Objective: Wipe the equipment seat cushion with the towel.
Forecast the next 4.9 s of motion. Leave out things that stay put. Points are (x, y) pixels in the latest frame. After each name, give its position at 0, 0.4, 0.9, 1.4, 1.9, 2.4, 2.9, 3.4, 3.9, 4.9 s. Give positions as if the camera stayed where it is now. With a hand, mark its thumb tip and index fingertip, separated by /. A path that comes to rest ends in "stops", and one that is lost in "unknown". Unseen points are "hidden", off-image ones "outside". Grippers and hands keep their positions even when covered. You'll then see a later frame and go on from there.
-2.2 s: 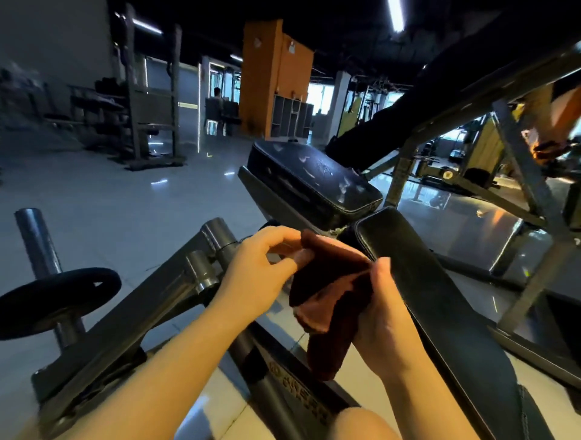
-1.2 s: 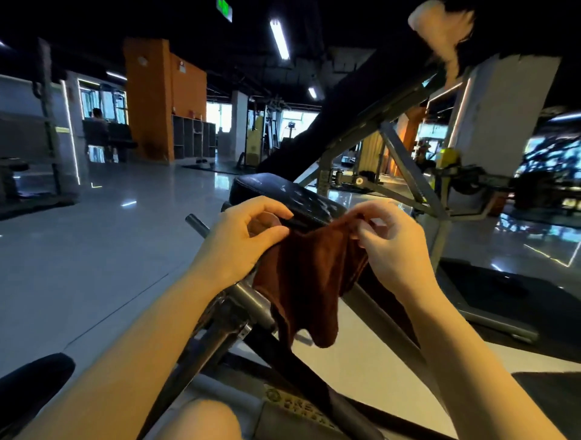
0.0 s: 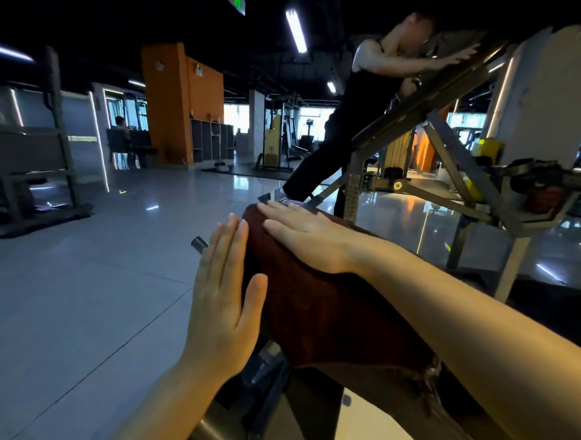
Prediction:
dark red-brown towel: (331, 304) (400, 346) (341, 317) (344, 322) (384, 324) (405, 348) (388, 307) (357, 316) (416, 350) (409, 346)
left hand: (263, 271)/(242, 218) (261, 277)/(248, 226) (266, 274)/(247, 225) (291, 267)/(252, 222) (301, 264)/(254, 222) (309, 274)/(252, 221) (298, 271)/(249, 222) (290, 275)/(249, 223) (272, 310)/(243, 245) (244, 373)/(229, 312)
right hand: (266, 218)/(259, 199) (345, 264)/(318, 228) (280, 242)/(262, 214) (277, 246)/(267, 218) (347, 251)/(322, 228) (342, 267)/(327, 231) (355, 235)/(347, 218) (316, 243)/(298, 219) (330, 270)/(310, 233) (325, 265)/(305, 232)

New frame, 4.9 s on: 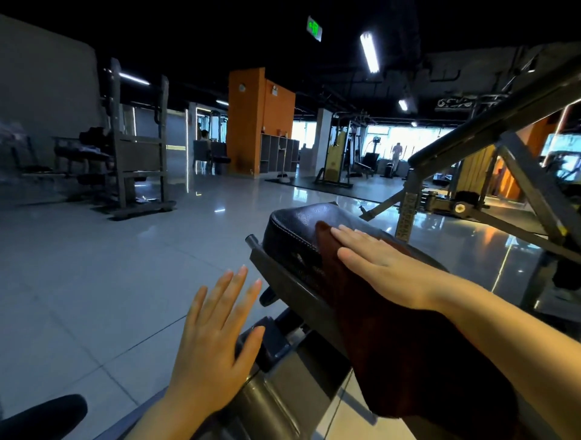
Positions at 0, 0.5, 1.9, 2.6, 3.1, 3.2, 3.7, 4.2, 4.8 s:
dark red-brown towel: (404, 331) (356, 276) (380, 362) (359, 358) (296, 296) (298, 299) (391, 368) (314, 302) (339, 319)
left hand: (263, 321)/(259, 276) (267, 338)/(269, 291) (250, 381)/(259, 342) (242, 379)/(252, 344) (240, 376)/(254, 342) (240, 376)/(255, 345) (244, 378)/(254, 343) (244, 377)/(254, 346) (263, 351)/(271, 320)
right hand: (338, 250)/(328, 225) (305, 209)/(311, 201) (327, 279)/(342, 231) (326, 283)/(338, 232) (258, 224)/(280, 201) (261, 231)/(281, 199) (344, 294)/(347, 237) (275, 239)/(281, 199) (289, 246)/(302, 208)

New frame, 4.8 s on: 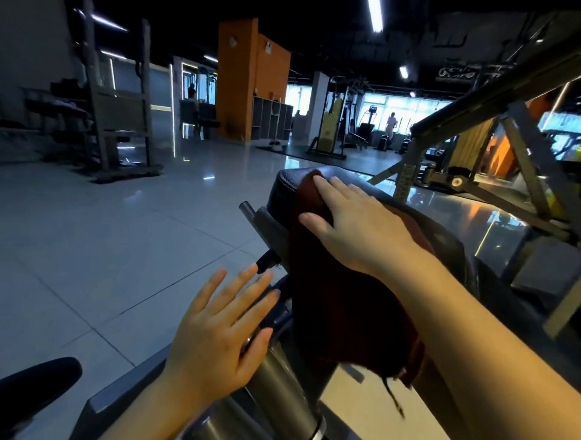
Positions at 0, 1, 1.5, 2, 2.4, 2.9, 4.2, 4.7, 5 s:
dark red-brown towel: (350, 286) (301, 264) (398, 336) (319, 270) (392, 334) (307, 264) (365, 315) (317, 260) (332, 284)
left hand: (270, 318)/(276, 286) (253, 329)/(259, 303) (254, 330)/(256, 306) (252, 330)/(257, 305) (251, 330)/(256, 307) (250, 330)/(256, 308) (249, 337)/(254, 309) stops
right hand: (299, 209)/(313, 168) (267, 195)/(291, 159) (369, 266)/(372, 205) (279, 200)/(295, 157) (364, 256)/(367, 204) (275, 196)/(299, 161) (332, 275)/(362, 200) (283, 173)/(308, 174) (296, 218)/(319, 177)

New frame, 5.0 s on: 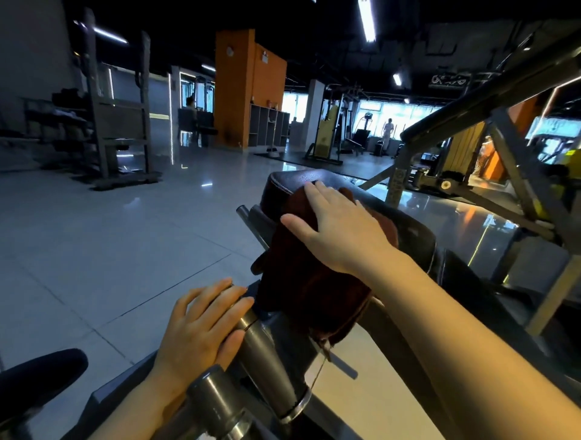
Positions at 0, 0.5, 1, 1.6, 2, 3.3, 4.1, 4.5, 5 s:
dark red-brown towel: (316, 270) (402, 269) (339, 274) (389, 263) (368, 288) (356, 287) (313, 225) (315, 254) (310, 243)
left hand: (244, 318)/(250, 296) (246, 314)/(250, 295) (248, 314)/(252, 296) (246, 312)/(251, 292) (244, 313)/(249, 296) (262, 296)/(263, 275) (258, 294)/(264, 271) (255, 289)/(255, 261) (255, 268)/(252, 237)
right hand: (283, 212)/(305, 178) (358, 197)/(350, 189) (299, 199)/(288, 177) (361, 186)/(351, 178) (335, 221)/(323, 181) (350, 233)/(344, 195) (294, 175)/(305, 165) (290, 230)/(282, 171) (310, 191)/(304, 198)

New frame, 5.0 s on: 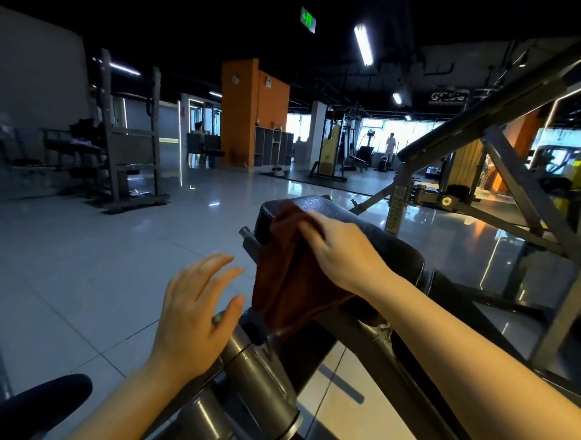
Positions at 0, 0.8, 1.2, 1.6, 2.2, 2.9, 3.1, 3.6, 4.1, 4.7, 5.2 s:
dark red-brown towel: (298, 270) (275, 342) (251, 339) (311, 279) (307, 259) (382, 326) (370, 325) (311, 268) (369, 317) (311, 286) (318, 288)
left hand: (245, 296)/(243, 266) (263, 227)/(270, 216) (265, 224)/(273, 199) (306, 176)/(312, 154) (263, 211)/(265, 191) (262, 235)/(267, 209) (264, 238)/(266, 210) (258, 249)/(246, 218) (252, 270)/(248, 238) (244, 316)/(241, 278) (242, 312)/(238, 276)
right hand: (295, 222)/(292, 227) (311, 306)/(322, 291) (254, 283)/(256, 265) (323, 199)/(332, 197) (271, 196)/(275, 191) (351, 252)/(359, 231) (332, 276)/(333, 230) (275, 209)/(288, 195) (337, 254)/(350, 228) (287, 245)/(297, 205) (279, 237)/(296, 203)

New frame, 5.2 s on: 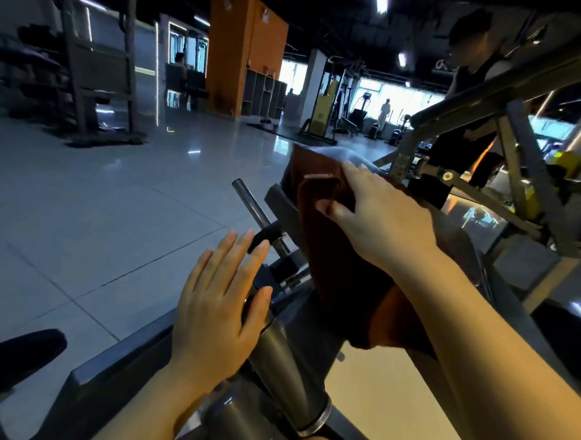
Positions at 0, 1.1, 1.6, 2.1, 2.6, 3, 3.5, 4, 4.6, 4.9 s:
dark red-brown towel: (354, 259) (317, 230) (398, 311) (315, 237) (337, 233) (336, 229) (379, 283) (406, 255) (376, 185) (339, 168)
left hand: (269, 282)/(262, 237) (267, 280)/(263, 237) (268, 288)/(263, 239) (268, 292)/(269, 247) (316, 243)/(306, 201) (298, 229)/(299, 218) (338, 227)/(371, 185) (398, 205)/(376, 164) (357, 174)/(340, 145) (351, 176)/(326, 140)
right hand: (319, 192)/(341, 153) (290, 170)/(305, 133) (380, 263)/(409, 213) (282, 175)/(317, 145) (386, 230)/(375, 198) (381, 237)/(375, 216) (470, 210)/(469, 194) (412, 195)/(414, 192) (371, 152)/(371, 154) (330, 145)/(322, 134)

